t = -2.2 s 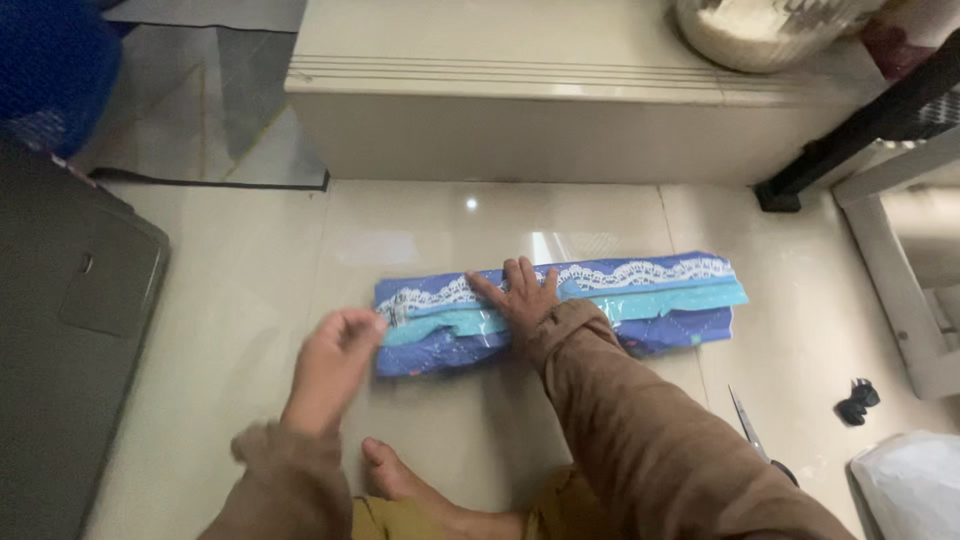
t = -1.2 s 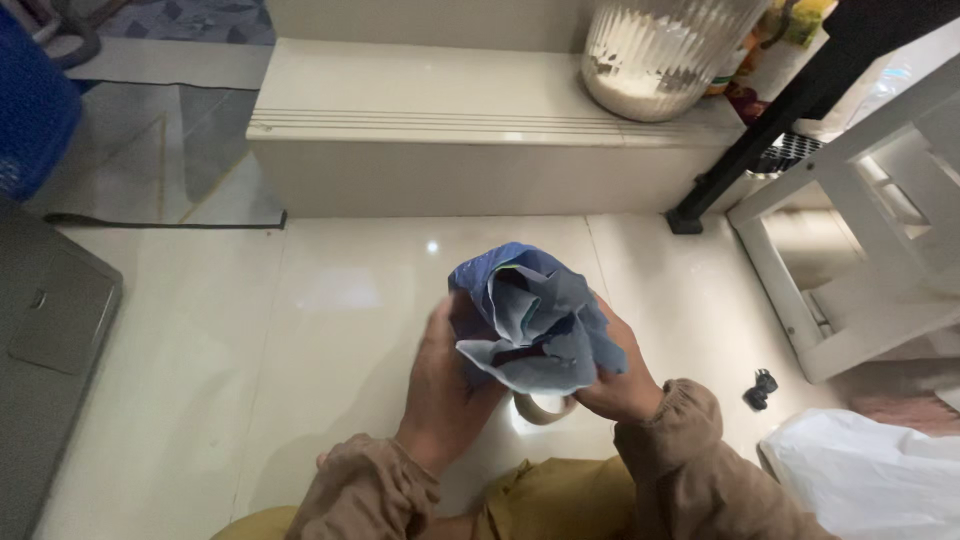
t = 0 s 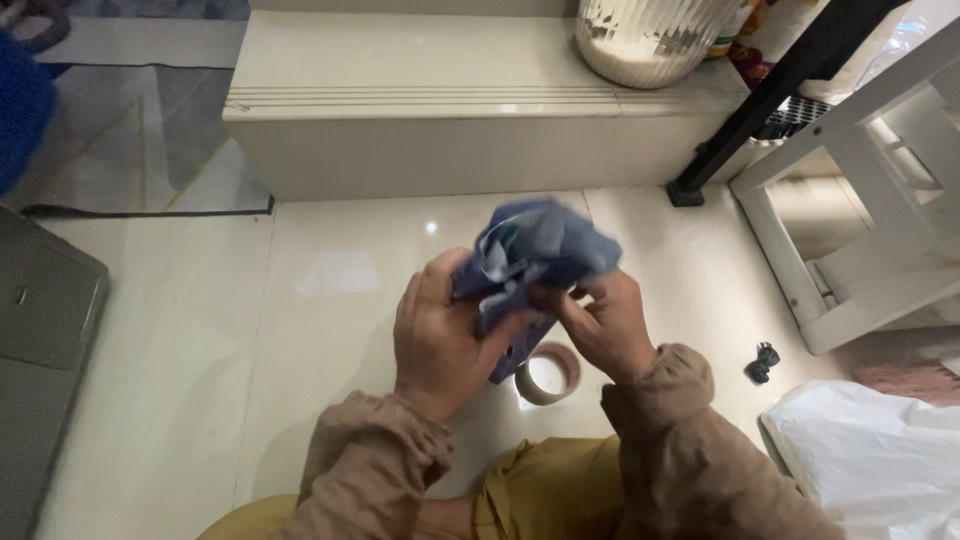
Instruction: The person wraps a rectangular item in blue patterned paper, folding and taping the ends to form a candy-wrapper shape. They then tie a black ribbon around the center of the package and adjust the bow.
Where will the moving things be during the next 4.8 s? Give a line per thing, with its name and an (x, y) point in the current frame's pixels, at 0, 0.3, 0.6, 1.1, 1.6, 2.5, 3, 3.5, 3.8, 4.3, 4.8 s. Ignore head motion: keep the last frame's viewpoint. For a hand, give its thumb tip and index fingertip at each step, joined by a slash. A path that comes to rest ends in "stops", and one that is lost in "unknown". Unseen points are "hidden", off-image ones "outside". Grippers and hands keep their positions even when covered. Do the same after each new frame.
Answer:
package wrapped in blue patterned paper: (522, 288) (502, 250) (520, 288) (529, 293) (526, 281) (513, 330) (508, 352) (521, 378) (524, 372) (505, 372) (491, 368)
left hand: (536, 317)/(500, 283) (539, 279)/(494, 256) (534, 327)/(483, 243) (545, 344)/(495, 252) (544, 288)/(496, 268) (474, 308)/(495, 276) (472, 302)/(495, 300) (503, 371)/(497, 305) (537, 383)/(529, 276) (545, 319)/(524, 251) (498, 350)/(482, 295)
right hand: (537, 286)/(535, 274) (520, 317)/(552, 237) (540, 285)/(541, 254) (532, 281)/(530, 262) (589, 248)/(543, 258) (551, 290)/(531, 273) (549, 311)/(528, 296) (563, 307)/(529, 244) (556, 298)/(524, 274) (550, 417)/(522, 256) (518, 352)/(510, 304)

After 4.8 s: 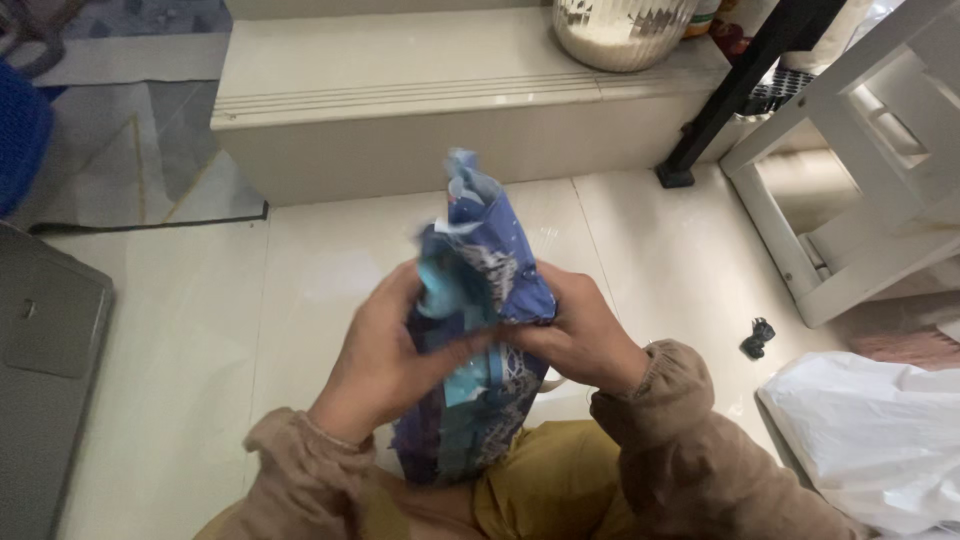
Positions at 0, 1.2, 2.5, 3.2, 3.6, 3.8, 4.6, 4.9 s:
package wrapped in blue patterned paper: (474, 348) (465, 332) (517, 372) (499, 375) (530, 337) (516, 349) (528, 353) (535, 358)
left hand: (478, 329)/(461, 278) (450, 302)/(445, 287) (529, 351)/(516, 298) (513, 308)/(500, 292) (523, 320)/(505, 256) (518, 307)/(497, 261) (518, 319)/(498, 255) (531, 326)/(531, 265)
right hand: (500, 332)/(491, 286) (507, 317)/(500, 263) (527, 276)/(515, 258) (520, 302)/(514, 264) (528, 303)/(516, 271) (529, 310)/(512, 284) (532, 310)/(529, 266) (545, 299)/(540, 287)

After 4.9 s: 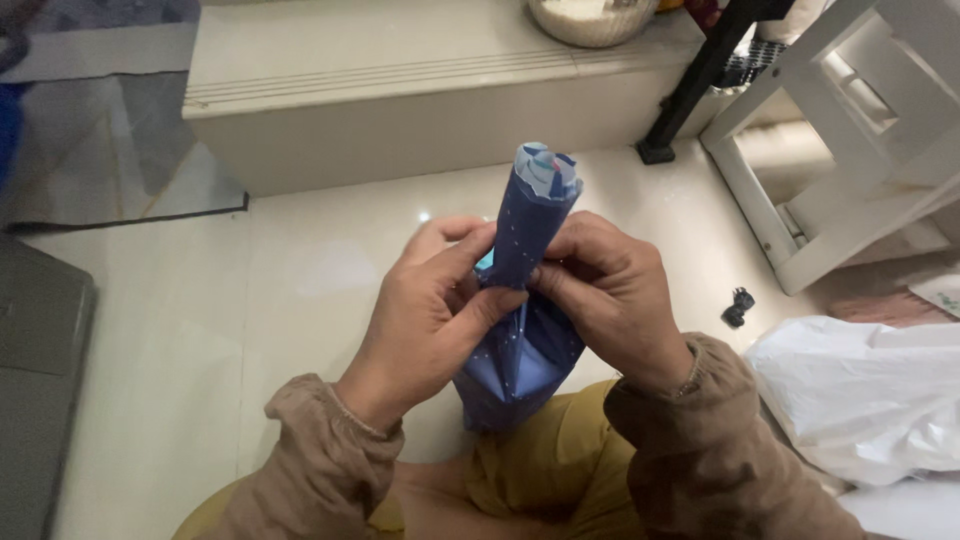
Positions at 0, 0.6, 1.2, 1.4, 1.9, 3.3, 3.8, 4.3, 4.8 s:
package wrapped in blue patterned paper: (518, 327) (499, 302) (490, 259) (489, 251) (497, 288) (517, 317) (525, 333) (519, 348) (509, 340)
left hand: (512, 295)/(511, 233) (477, 257)/(474, 228) (466, 188)/(455, 161) (471, 185)/(460, 157) (495, 225)/(490, 193) (499, 295)/(526, 266) (515, 300)/(536, 262) (503, 286)/(505, 220) (501, 270)/(506, 210)
right hand: (526, 268)/(521, 256) (674, 374)/(661, 359) (667, 404)/(660, 395) (648, 324)/(648, 313) (525, 253)/(544, 230) (541, 256)/(515, 244) (534, 240)/(506, 212) (500, 240)/(463, 188) (470, 228)/(501, 203)

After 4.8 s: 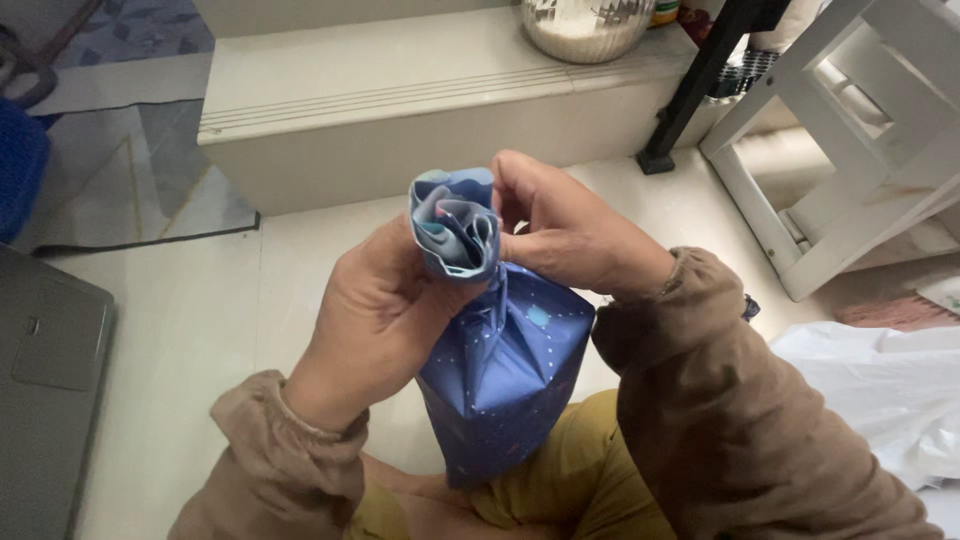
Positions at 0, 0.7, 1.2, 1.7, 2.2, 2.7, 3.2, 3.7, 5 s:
package wrapped in blue patterned paper: (498, 345) (464, 260) (461, 263) (467, 217) (393, 164) (428, 147) (474, 248) (452, 253) (433, 265)
left hand: (485, 277)/(488, 222) (441, 202)/(439, 133) (458, 214)/(450, 184) (355, 249)/(394, 286) (399, 242)/(370, 185) (431, 286)/(348, 160) (466, 347)/(369, 242) (469, 339)/(354, 189) (429, 265)/(400, 218)
right hand: (461, 241)/(490, 218) (479, 332)/(523, 155) (480, 332)/(531, 154) (476, 303)/(564, 142) (534, 238)/(485, 190) (484, 305)/(479, 198) (535, 259)/(544, 69) (478, 257)/(487, 239) (455, 252)/(451, 235)

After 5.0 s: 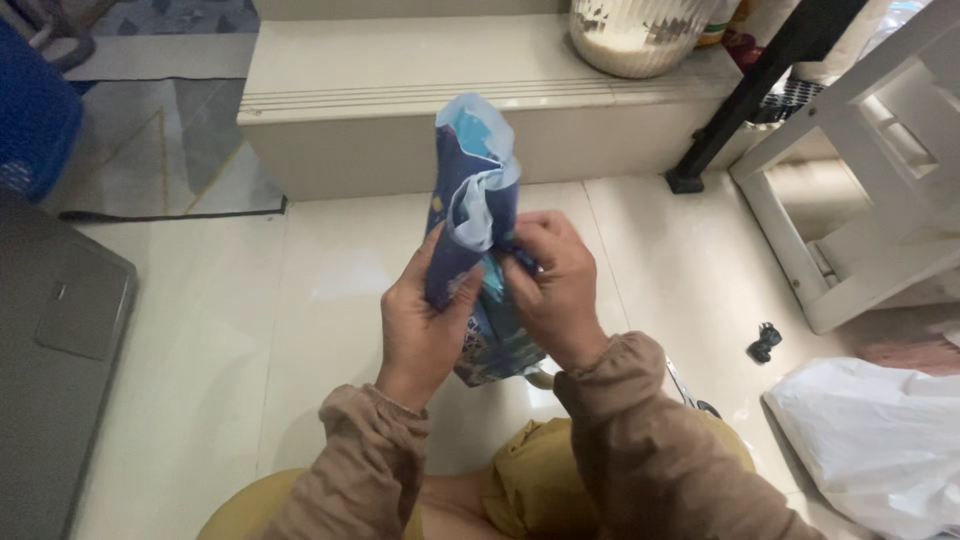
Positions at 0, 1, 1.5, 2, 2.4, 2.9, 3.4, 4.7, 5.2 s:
package wrapped in blue patterned paper: (483, 270) (514, 320) (507, 287) (487, 274) (494, 272) (513, 302) (518, 297) (532, 338) (540, 361)
left hand: (481, 271)/(456, 220) (500, 304)/(501, 249) (487, 271)/(462, 202) (461, 260)/(450, 193) (526, 294)/(450, 208) (488, 278)/(462, 229) (473, 280)/(482, 266) (517, 311)/(507, 270) (529, 387)/(519, 300)
right hand: (505, 259)/(504, 242) (541, 270)/(514, 191) (512, 237)/(509, 202) (529, 258)/(517, 209) (472, 357)/(472, 312) (536, 311)/(514, 302) (562, 279)/(541, 262) (560, 318)/(532, 272) (591, 331)/(573, 300)

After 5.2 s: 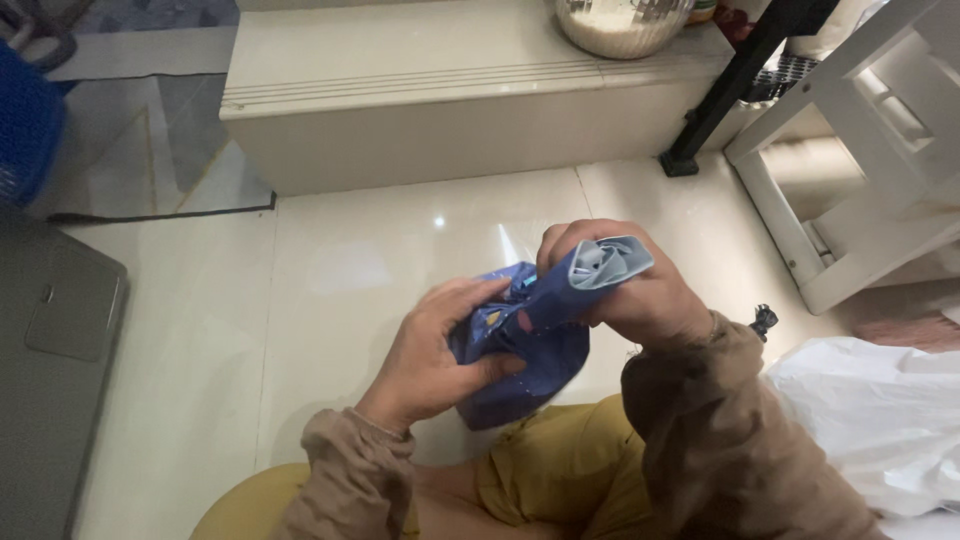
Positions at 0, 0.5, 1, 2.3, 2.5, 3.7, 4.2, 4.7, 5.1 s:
package wrapped in blue patterned paper: (528, 342) (550, 387) (526, 308) (487, 300) (478, 316) (487, 349) (504, 340) (506, 343) (498, 360)
left hand: (518, 369)/(506, 282) (522, 366)/(547, 356) (484, 261)/(511, 260) (480, 249)/(474, 240) (451, 244)/(456, 249) (478, 326)/(463, 285) (485, 312)/(483, 294) (486, 311)/(489, 307) (484, 307)/(500, 309)
right hand: (578, 310)/(559, 279) (592, 320)/(576, 292) (558, 220)/(539, 187) (505, 319)/(487, 261) (480, 339)/(471, 264) (479, 312)/(466, 276) (512, 284)/(501, 255) (534, 312)/(520, 293) (527, 331)/(508, 300)

